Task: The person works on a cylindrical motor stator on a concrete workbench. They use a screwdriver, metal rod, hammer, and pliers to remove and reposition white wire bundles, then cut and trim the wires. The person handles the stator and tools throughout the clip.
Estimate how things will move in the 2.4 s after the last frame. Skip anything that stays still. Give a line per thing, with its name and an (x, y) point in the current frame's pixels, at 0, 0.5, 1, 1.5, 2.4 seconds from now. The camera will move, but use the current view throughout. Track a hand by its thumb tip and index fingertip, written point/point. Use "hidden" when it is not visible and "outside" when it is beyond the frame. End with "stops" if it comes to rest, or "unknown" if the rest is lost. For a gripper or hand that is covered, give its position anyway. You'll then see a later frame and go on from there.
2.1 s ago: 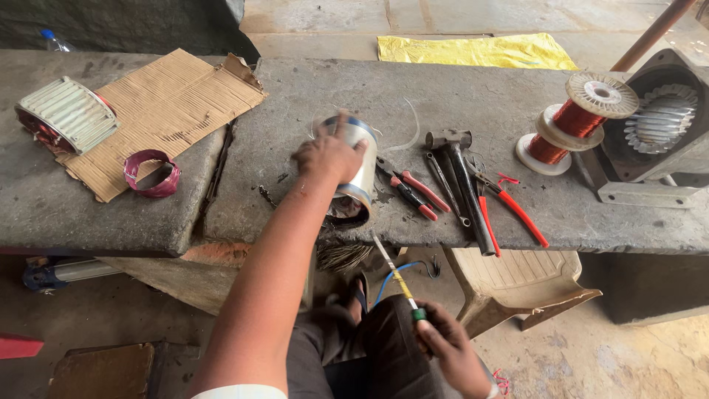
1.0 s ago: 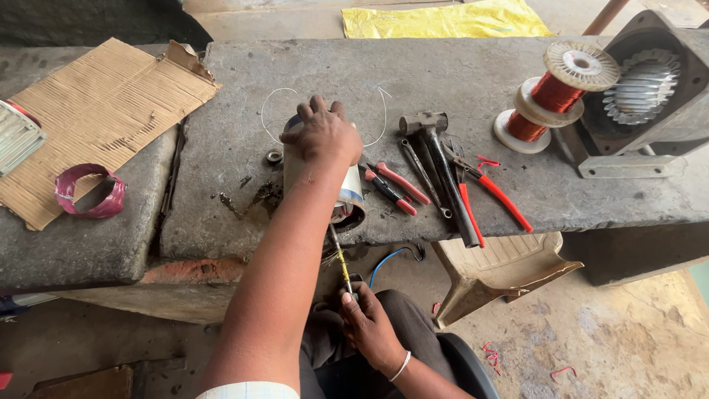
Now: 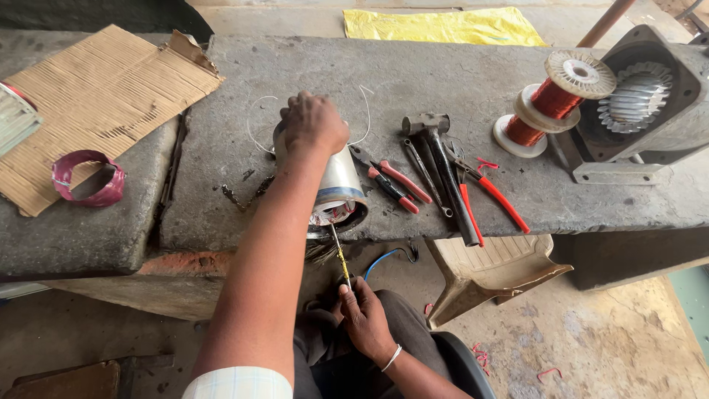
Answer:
left hand: (337, 125)/(319, 114) (340, 110)/(326, 100) (342, 119)/(333, 116) (344, 118)/(327, 111) (346, 120)/(323, 113)
right hand: (342, 286)/(343, 298) (345, 282)/(343, 291) (342, 284)/(341, 282) (344, 290)/(339, 296) (361, 264)/(350, 272)

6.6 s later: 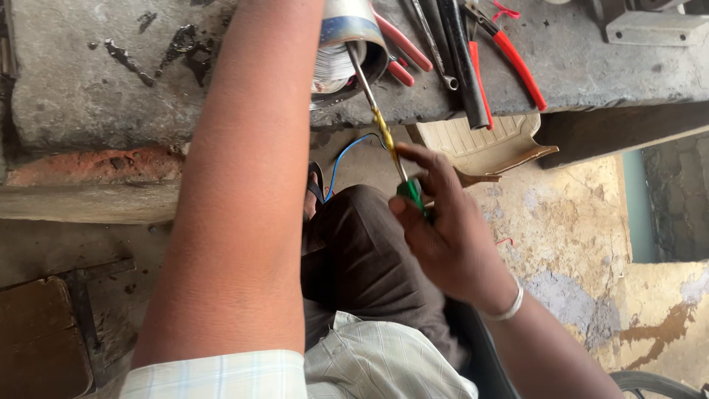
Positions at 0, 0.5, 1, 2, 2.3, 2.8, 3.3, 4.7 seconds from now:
cylindrical steel motor stator with blue bands and white windings: hidden hidden hidden (261, 4) (267, 10) (261, 38) (216, 39) (168, 72)
green-handled screwdriver: (399, 166) (397, 150) (356, 137) (506, 56) stops
long metal rod: hidden hidden hidden outside outside outside outside (626, 57)
right hand: (392, 205)/(393, 153) (389, 180)/(387, 132) (350, 168)/(362, 121) outside outside outside/(331, 17) (573, 168)/(652, 157) (559, 88)/(524, 77)

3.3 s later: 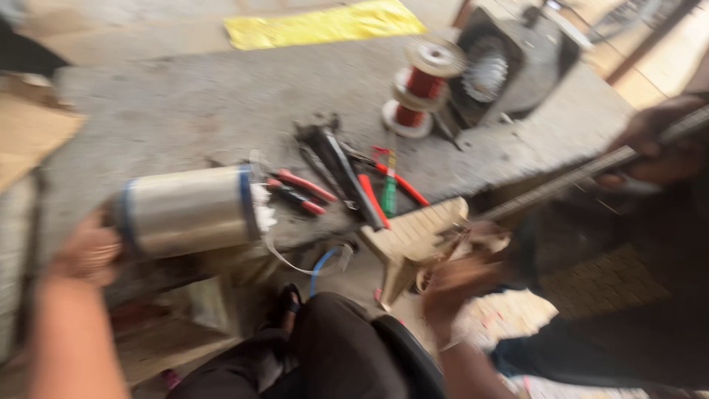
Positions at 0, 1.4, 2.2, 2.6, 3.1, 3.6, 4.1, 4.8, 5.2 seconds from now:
cylindrical steel motor stator with blue bands and white windings: (188, 211) (150, 243) (159, 251) (162, 254) (177, 255) (192, 241) (178, 229) (86, 241) (62, 248)
long metal rod: (587, 172) (428, 179) (398, 183) (381, 185) (333, 207) (332, 202) (315, 213) (224, 190) (233, 193)
pliers with pink and black handles: (295, 190) (295, 190) (295, 190) (295, 190) (278, 176) (276, 183) stops
left hand: (133, 232)/(139, 192) (105, 246)/(107, 223) (117, 268)/(119, 231) (118, 278)/(127, 241) (130, 277)/(124, 239) (140, 266)/(131, 223) (116, 229)/(122, 215) (9, 220)/outside (58, 206)/(4, 182)
right hand: (429, 246)/(477, 227) (423, 192)/(404, 188) (399, 177)/(374, 196) (375, 179)/(357, 198) (325, 191)/(312, 212) (325, 196)/(307, 206) (308, 204)/(289, 210) (219, 181)/(200, 193) (219, 187)/(199, 198)

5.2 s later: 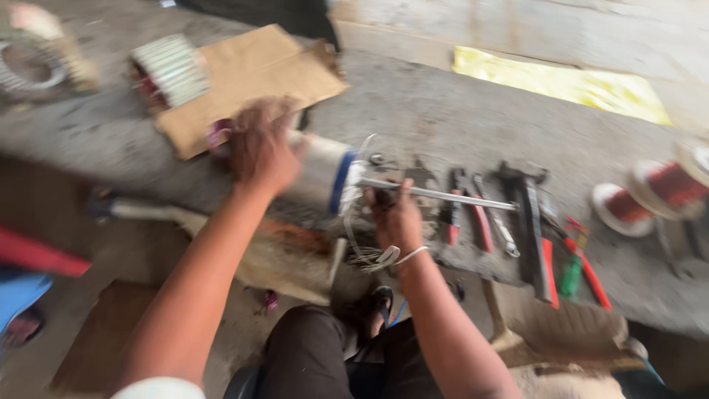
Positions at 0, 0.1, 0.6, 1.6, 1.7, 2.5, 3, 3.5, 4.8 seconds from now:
cylindrical steel motor stator with blue bands and white windings: (305, 171) (300, 166) (281, 176) (288, 167) (286, 167) (310, 160) (292, 165) (282, 160) (280, 163)
long metal rod: (427, 193) (427, 196) (422, 212) (435, 218) (433, 218) (429, 198) (432, 225) (422, 222) (419, 215)
hammer with dark metal handle: (531, 222) (531, 222) (531, 222) (531, 222) (531, 222) (541, 263) (547, 290) (624, 332) (514, 305)
left hand: (322, 142)/(302, 112) (383, 183)/(380, 145) (376, 214)/(380, 202) (385, 214)/(382, 201) (384, 215)/(381, 200) (400, 202)/(394, 185) (374, 211)/(389, 201) (366, 215)/(372, 195) (370, 207)/(363, 197)
right hand: (410, 182)/(388, 182) (406, 183)/(383, 183) (368, 222)/(362, 213) (585, 237)/(575, 237) (571, 232)/(569, 233) unknown

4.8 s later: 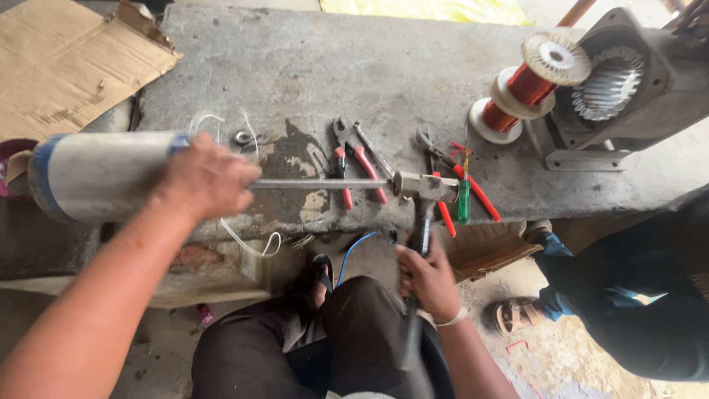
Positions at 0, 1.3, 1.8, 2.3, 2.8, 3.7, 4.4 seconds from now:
cylindrical steel motor stator with blue bands and white windings: (111, 177) (127, 176) (122, 177) (137, 170) (131, 173) (125, 173) (118, 172)
long metal rod: (310, 184) (317, 173) (313, 170) (311, 169) (310, 169) (303, 168) (293, 174)
hammer with dark metal handle: (421, 244) (434, 233) (564, 253) (435, 216) (600, 250) (411, 218) (400, 225)
left hand: (254, 193)/(241, 184) (245, 168)/(264, 168) (262, 186)/(250, 177) (253, 166)/(252, 168) (250, 175)/(254, 167) (244, 173)/(241, 167) (239, 178)/(236, 173)
right hand: (408, 250)/(419, 249) (419, 246)/(409, 237) (541, 235)/(552, 237) (414, 222)/(422, 221) (584, 229)/(586, 240) (405, 230)/(413, 203) (398, 236)/(399, 230)

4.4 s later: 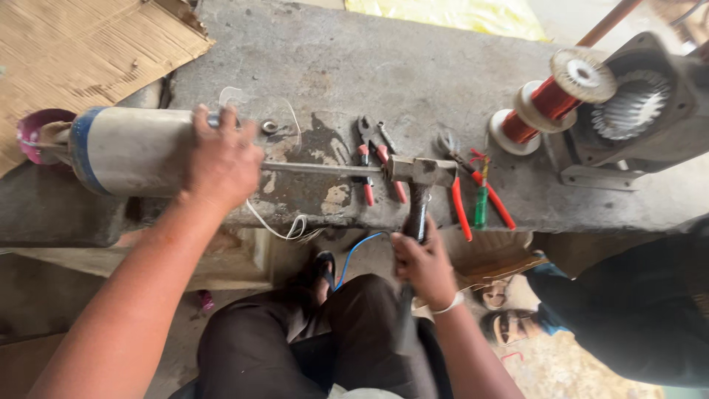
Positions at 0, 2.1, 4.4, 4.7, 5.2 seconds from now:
cylindrical steel motor stator with blue bands and white windings: (147, 152) (149, 151) (165, 149) (171, 148) (196, 143)
long metal rod: (314, 168) (317, 167) (289, 170) (287, 165) (308, 172)
hammer with dark metal handle: (417, 227) (511, 250) (368, 232) (394, 236) (441, 178)
left hand: (261, 168)/(258, 163) (271, 170)/(260, 162) (260, 142)/(255, 136) (265, 146)/(261, 143) (281, 159)/(276, 149)
right hand: (411, 238)/(413, 232) (492, 225)/(490, 223) (363, 244)/(367, 227) (378, 232)/(388, 232) (408, 153)/(422, 116)

